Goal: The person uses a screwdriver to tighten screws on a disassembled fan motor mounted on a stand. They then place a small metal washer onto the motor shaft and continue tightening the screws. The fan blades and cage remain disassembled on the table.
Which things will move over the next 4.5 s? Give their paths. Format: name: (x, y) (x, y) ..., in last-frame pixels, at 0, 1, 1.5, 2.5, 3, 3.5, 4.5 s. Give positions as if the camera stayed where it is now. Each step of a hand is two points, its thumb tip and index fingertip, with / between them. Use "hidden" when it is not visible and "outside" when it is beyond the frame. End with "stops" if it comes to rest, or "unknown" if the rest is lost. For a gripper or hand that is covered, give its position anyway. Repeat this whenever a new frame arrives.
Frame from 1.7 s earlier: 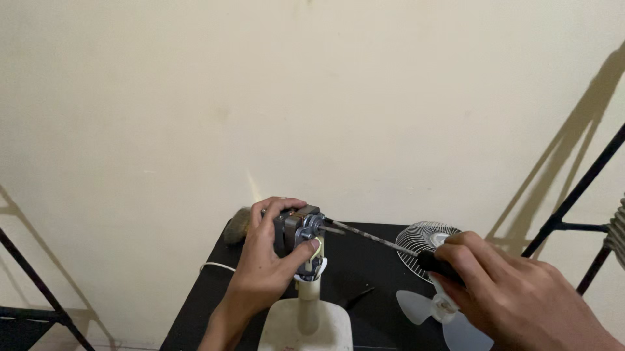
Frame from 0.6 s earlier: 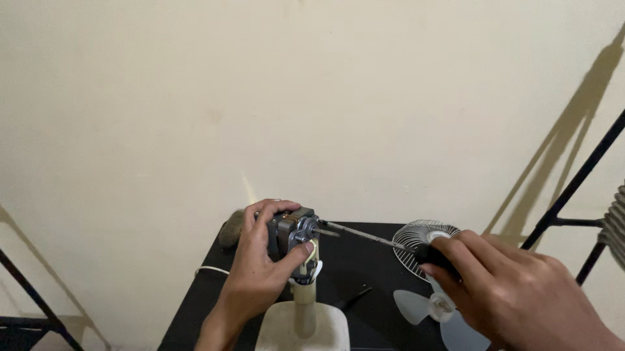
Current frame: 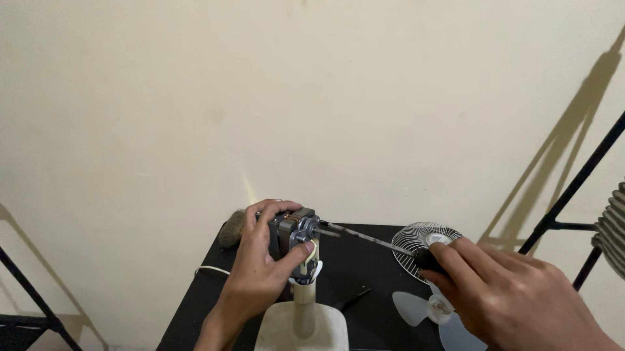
left hand: (310, 245)/(301, 212) (312, 243)/(300, 209) (312, 243)/(301, 205) (315, 244)/(296, 208) (313, 242)/(297, 206) (310, 239)/(297, 202) (305, 242)/(296, 200)
right hand: (438, 285)/(445, 251) (441, 284)/(446, 250) (443, 279)/(447, 250) (431, 276)/(442, 247) (428, 269)/(439, 247) (429, 275)/(435, 250) (427, 283)/(439, 259)

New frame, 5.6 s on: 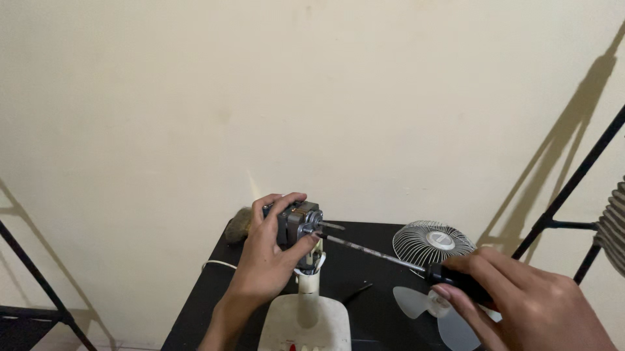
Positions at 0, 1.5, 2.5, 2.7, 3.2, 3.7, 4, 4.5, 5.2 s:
long screwdriver with black handle: (415, 267) (419, 257) (421, 257) (422, 254) (421, 256) (424, 255) (424, 254) (427, 256) (431, 256)
left hand: (315, 235)/(303, 195) (318, 244)/(302, 196) (322, 241)/(298, 199) (319, 244)/(299, 197) (317, 244)/(300, 199) (316, 244)/(297, 200) (317, 245)/(298, 204) (319, 245)/(299, 202) (320, 249)/(299, 203)
right hand: (454, 299)/(459, 273) (455, 285)/(458, 258) (450, 281)/(457, 252) (451, 275)/(454, 249) (452, 280)/(458, 250) (453, 271)/(450, 247) (449, 275)/(456, 257) (447, 281)/(459, 239) (458, 278)/(465, 246)

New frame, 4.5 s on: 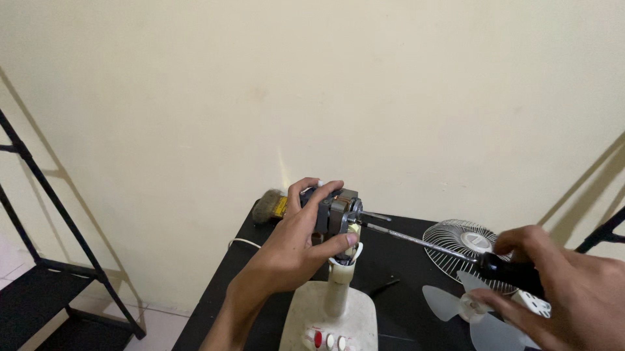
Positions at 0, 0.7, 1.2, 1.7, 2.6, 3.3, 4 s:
right hand: (486, 287)/(504, 245) (498, 286)/(509, 253) (492, 264)/(487, 244) (498, 272)/(502, 252) (498, 268)/(500, 250) (488, 277)/(494, 256) (500, 275)/(505, 245)

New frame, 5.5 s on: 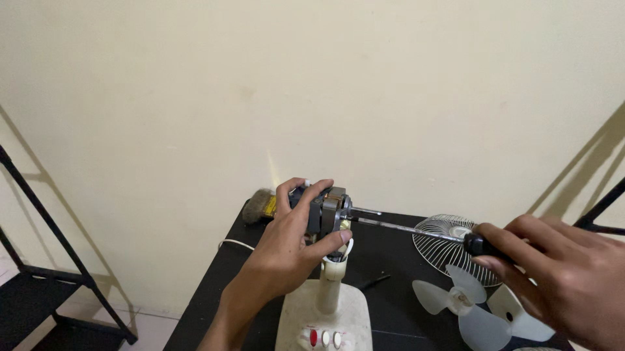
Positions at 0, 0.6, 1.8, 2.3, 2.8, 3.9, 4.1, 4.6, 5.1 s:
right hand: (481, 270)/(482, 236) (499, 269)/(498, 240) (488, 268)/(503, 227) (490, 271)/(496, 247) (487, 273)/(490, 245) (488, 274)/(488, 239) (490, 270)/(505, 238) (494, 272)/(488, 241) (486, 263)/(487, 233)

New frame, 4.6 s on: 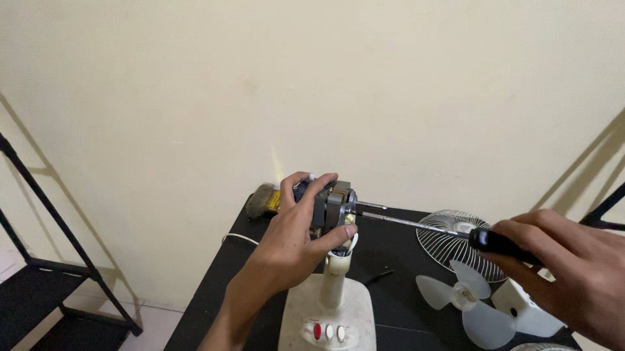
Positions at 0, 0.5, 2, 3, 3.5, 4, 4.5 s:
right hand: (498, 267)/(492, 236) (490, 258)/(491, 227) (500, 265)/(508, 241) (498, 274)/(505, 239) (492, 255)/(491, 233) (494, 265)/(502, 233) (496, 269)/(518, 233)

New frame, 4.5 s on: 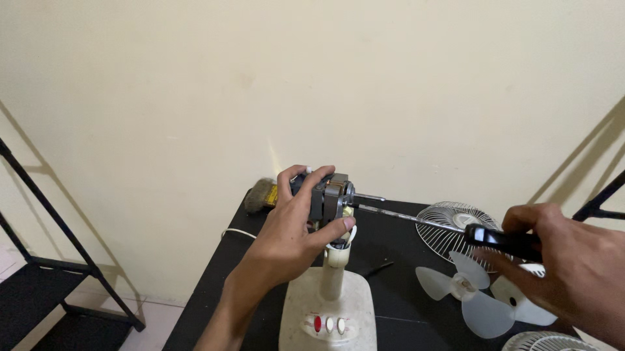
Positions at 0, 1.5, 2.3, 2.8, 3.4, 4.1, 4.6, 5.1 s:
long screwdriver with black handle: (455, 229) (447, 226) (447, 232) (447, 228) (446, 232) (444, 235) (443, 238) (446, 234)
right hand: (496, 261)/(518, 225) (487, 258)/(490, 227) (492, 263)/(498, 235) (484, 262)/(498, 223) (480, 264)/(493, 229) (471, 269)/(490, 230) (477, 265)/(478, 235) (482, 264)/(487, 237)

